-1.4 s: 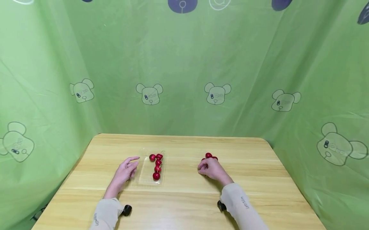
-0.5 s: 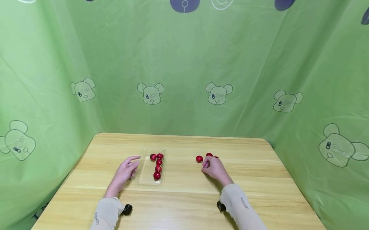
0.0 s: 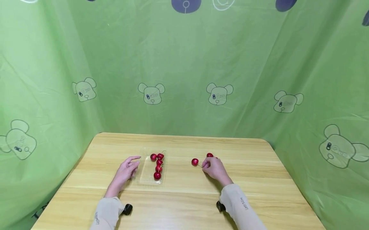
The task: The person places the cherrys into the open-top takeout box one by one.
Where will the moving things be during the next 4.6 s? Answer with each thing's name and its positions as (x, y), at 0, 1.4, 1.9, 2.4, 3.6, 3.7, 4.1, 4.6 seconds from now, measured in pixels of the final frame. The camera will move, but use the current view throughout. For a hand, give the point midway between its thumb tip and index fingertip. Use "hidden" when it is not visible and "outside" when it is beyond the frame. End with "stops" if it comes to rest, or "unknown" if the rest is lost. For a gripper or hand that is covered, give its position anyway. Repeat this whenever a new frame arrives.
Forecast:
red cherry with stem: (195, 162) (192, 160) (188, 160) (186, 160) (171, 155) (169, 155) (163, 155) (156, 156)
right hand: (212, 167) (208, 162) (205, 162) (203, 161) (189, 156) (187, 156) (180, 155) (173, 156)

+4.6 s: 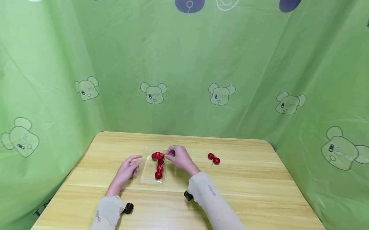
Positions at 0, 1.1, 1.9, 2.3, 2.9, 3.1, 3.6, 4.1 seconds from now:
red cherry with stem: (157, 155) (154, 158) (154, 163) stops
right hand: (175, 155) (170, 157) (169, 158) (170, 158) (173, 154) (178, 153) (199, 156) (219, 162)

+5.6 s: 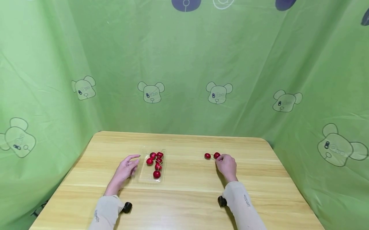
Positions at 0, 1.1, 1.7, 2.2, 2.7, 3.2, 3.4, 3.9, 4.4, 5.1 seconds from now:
red cherry with stem: (208, 156) (203, 156) (200, 155) (198, 153) (190, 152) (182, 152) (177, 151) (163, 152) (154, 157) (152, 164)
right hand: (226, 160) (222, 157) (219, 155) (217, 153) (209, 151) (201, 151) (197, 150) (183, 150) (174, 155) (170, 160)

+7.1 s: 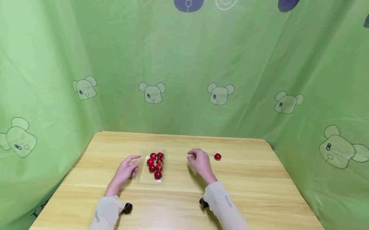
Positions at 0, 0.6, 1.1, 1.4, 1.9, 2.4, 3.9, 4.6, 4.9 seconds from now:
red cherry with stem: (217, 157) hidden hidden hidden (219, 155) (215, 156) (206, 152) (194, 155) (189, 157)
right hand: (197, 155) (217, 154) (218, 156) (218, 158) (227, 162) (228, 161) (219, 153) (207, 156) (203, 157)

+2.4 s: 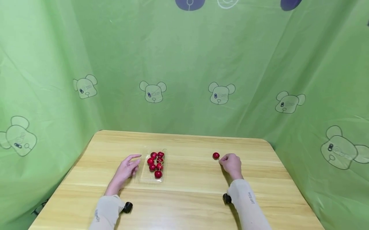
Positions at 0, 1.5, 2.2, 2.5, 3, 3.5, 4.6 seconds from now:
red cherry with stem: (216, 156) (207, 152) (194, 155) (190, 156) (181, 157) (171, 158) (153, 168)
right hand: (229, 161) (220, 153) (207, 156) (203, 157) (195, 157) (185, 159) (167, 167)

